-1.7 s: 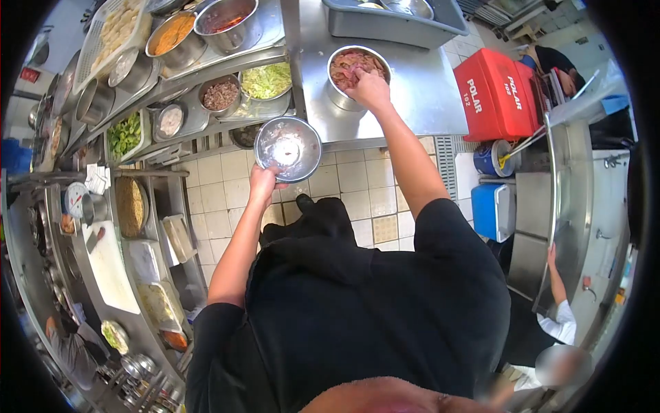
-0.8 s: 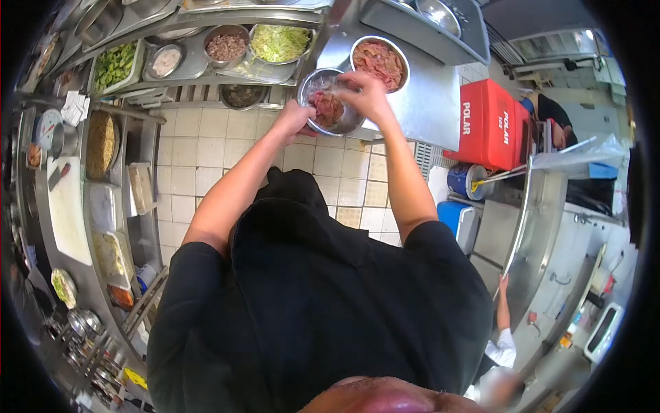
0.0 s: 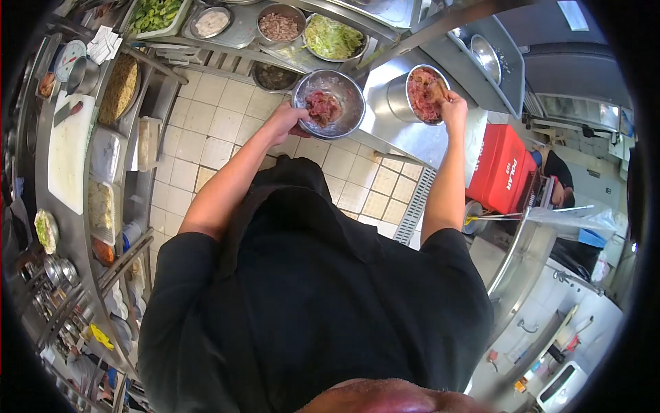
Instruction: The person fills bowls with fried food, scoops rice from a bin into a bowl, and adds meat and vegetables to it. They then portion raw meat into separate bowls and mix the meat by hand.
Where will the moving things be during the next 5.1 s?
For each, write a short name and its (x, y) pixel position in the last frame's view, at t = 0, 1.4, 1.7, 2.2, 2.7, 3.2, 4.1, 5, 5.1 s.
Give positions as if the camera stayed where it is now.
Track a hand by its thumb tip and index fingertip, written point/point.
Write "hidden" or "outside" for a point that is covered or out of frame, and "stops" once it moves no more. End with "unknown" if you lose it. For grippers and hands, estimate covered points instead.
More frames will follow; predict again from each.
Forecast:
small steel mixing bowl: (328, 104) (97, 97) (38, 70) (41, 61) (35, 70) (59, 196) (116, 243) (107, 256) (104, 263)
handful of red raw meat: (323, 107) (97, 100) (38, 74) (42, 64) (36, 71) (60, 196) (117, 243) (109, 257) (106, 264)
left hand: (307, 116)/(312, 111) (88, 118)/(93, 107) (35, 85)/(39, 81) (31, 77)/(40, 80) (32, 85)/(34, 85) (61, 215)/(60, 215) (123, 256)/(124, 257) (116, 267)/(118, 269) (113, 272)/(114, 275)
right hand: (444, 95)/(444, 91) (110, 107)/(104, 97) (150, 104)/(150, 101) (144, 86)/(144, 85) (145, 121)/(146, 119) (117, 153)/(114, 150) (119, 140)/(114, 136) (120, 159)/(118, 158) (103, 192)/(102, 196)

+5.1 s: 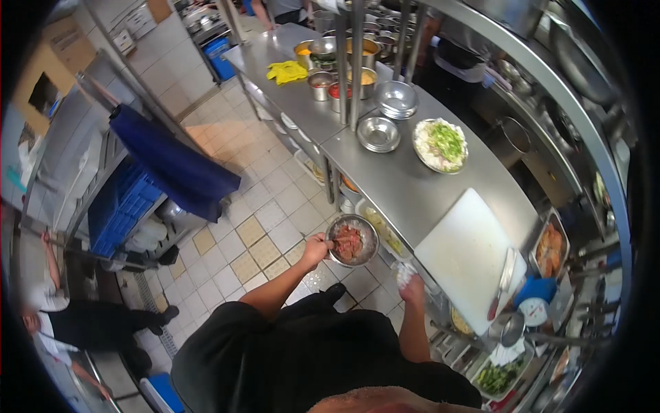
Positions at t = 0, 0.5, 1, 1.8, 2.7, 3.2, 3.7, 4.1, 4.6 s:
small steel mixing bowl: (351, 241) (372, 240) (394, 243) (414, 264) (435, 263) (457, 255) stops
handful of red raw meat: (348, 243) (367, 244) (386, 250) (401, 265) (433, 267) (455, 258) stops
left hand: (333, 245)/(329, 245) (354, 245)/(350, 244) (375, 247)/(376, 245) (395, 261)/(395, 260) (420, 262)/(417, 259) (445, 257)/(439, 260) stops
right hand: (409, 271)/(407, 266) (378, 247)/(376, 234) (388, 252)/(392, 236) (401, 262)/(403, 262) (449, 266)/(451, 260) (470, 274)/(474, 265) (456, 252)/(459, 250) (454, 257)/(457, 251) (458, 253)/(463, 249)

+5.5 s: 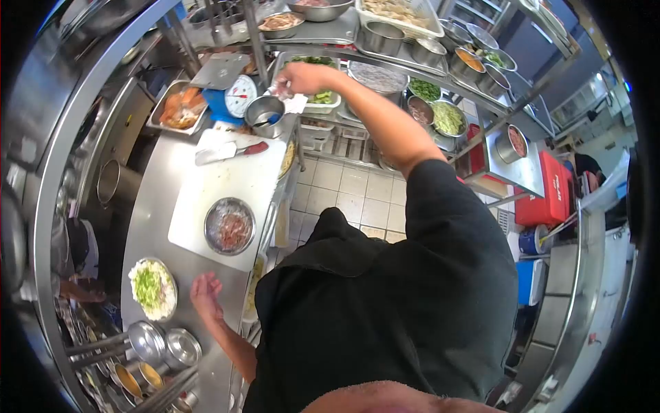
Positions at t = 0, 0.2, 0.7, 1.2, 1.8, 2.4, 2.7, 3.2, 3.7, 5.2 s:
steel mixing bowl: (145, 340) (145, 340) (145, 342) (146, 341) (159, 325) (252, 148) (298, 56) (322, 17) (314, 19) (220, 74)
handful of pale pink raw meat: hidden hidden hidden hidden (310, 5) (308, 13) (313, 5) outside (318, 16) (225, 68)
left hand: (202, 276)/(206, 274) (202, 248)/(203, 243) (156, 326)/(147, 331) (146, 338)/(147, 341) (169, 322)/(170, 321) (247, 137)/(241, 135) (282, 50)/(267, 46) (311, 26)/(307, 27) (304, 26)/(300, 27) (217, 80)/(216, 83)
right hand: (283, 97)/(276, 93) (295, 59)/(287, 58) (355, 26)/(350, 24) (376, 27)/(369, 23) outside (305, 13)/(299, 8) outside outside (324, 4)/(311, 4) (201, 53)/(196, 52)

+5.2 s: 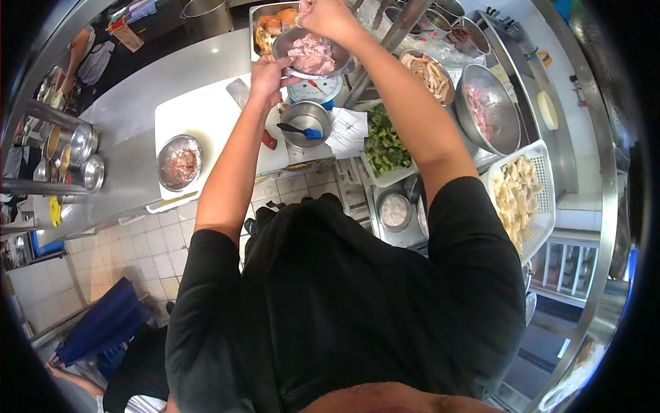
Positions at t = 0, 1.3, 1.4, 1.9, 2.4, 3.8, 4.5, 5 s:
steel mixing bowl: (311, 52) (309, 60) (303, 65) (276, 104) (290, 115) (202, 276) (181, 250) (180, 251)
handful of pale pink raw meat: (311, 55) (311, 63) (306, 68) (278, 105) (291, 117) (205, 276) (184, 251) (182, 250)
left hand: (291, 58)/(288, 59) (281, 70)/(278, 69) (272, 79)/(271, 77) (247, 118)/(248, 112) (261, 131)/(262, 123) (204, 288)/(202, 288) (186, 263)/(183, 264) (185, 264)/(182, 265)
right hand: (301, 17)/(302, 9) (497, 116)/(497, 114) (492, 120)/(494, 120) (469, 98)/(475, 97) (508, 88)/(504, 87) (213, 177)/(208, 170) (221, 178)/(218, 173) (173, 250)/(166, 245)

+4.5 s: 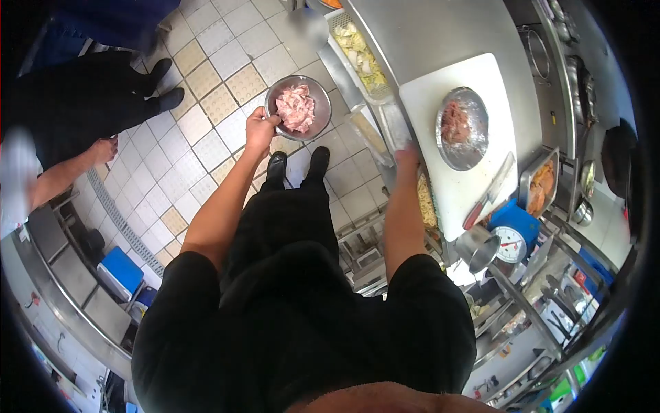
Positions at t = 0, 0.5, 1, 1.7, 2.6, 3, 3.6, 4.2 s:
steel mixing bowl: (298, 107) (324, 133) (357, 165) (389, 206) (382, 214) (389, 217) (416, 236) (494, 266)
handful of pale pink raw meat: (295, 107) (323, 135) (363, 159) (373, 200) (370, 192) (381, 201) (426, 214) (494, 265)
left hand: (279, 119)/(276, 117) (301, 147)/(297, 141) (327, 168)/(329, 161) (357, 197)/(359, 193) (354, 202)/(358, 196) (356, 203)/(363, 198) (385, 217)/(386, 213) (486, 253)/(491, 251)
right hand: (402, 136)/(404, 127) (334, 135)/(338, 116) (357, 170)/(371, 144) (363, 214)/(383, 189) (350, 213)/(392, 179) (382, 215)/(398, 191) (408, 235)/(414, 227) (500, 266)/(509, 254)

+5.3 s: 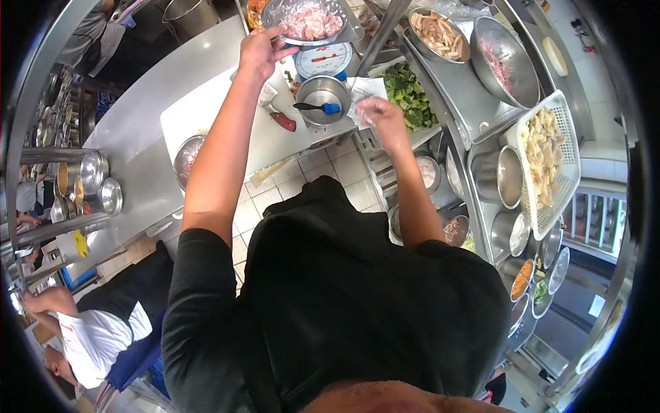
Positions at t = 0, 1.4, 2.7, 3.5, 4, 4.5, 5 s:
small steel mixing bowl: (189, 161) (189, 161) (189, 161) (188, 173) (191, 167) (154, 206) (108, 255)
handful of red raw meat: hidden hidden (201, 164) (181, 179) (184, 170) (150, 208) (106, 258)
steel mixing bowl: (304, 19) (166, 181) (158, 281) (147, 272) (139, 263) (121, 259) (97, 274)
handful of pale pink raw meat: (311, 24) (167, 183) (162, 281) (150, 272) (141, 263) (123, 259) (98, 271)
left hand: (283, 31)/(277, 31) (171, 198)/(172, 200) (166, 293)/(163, 292) (153, 286)/(151, 283) (144, 279)/(143, 277) (126, 273)/(125, 270) (103, 281)/(104, 282)
right hand: (362, 112)/(359, 107) (180, 170)/(177, 163) (192, 155)/(195, 146) (183, 162)/(184, 150) (204, 167)/(205, 164) (165, 211)/(165, 209) (106, 250)/(108, 248)

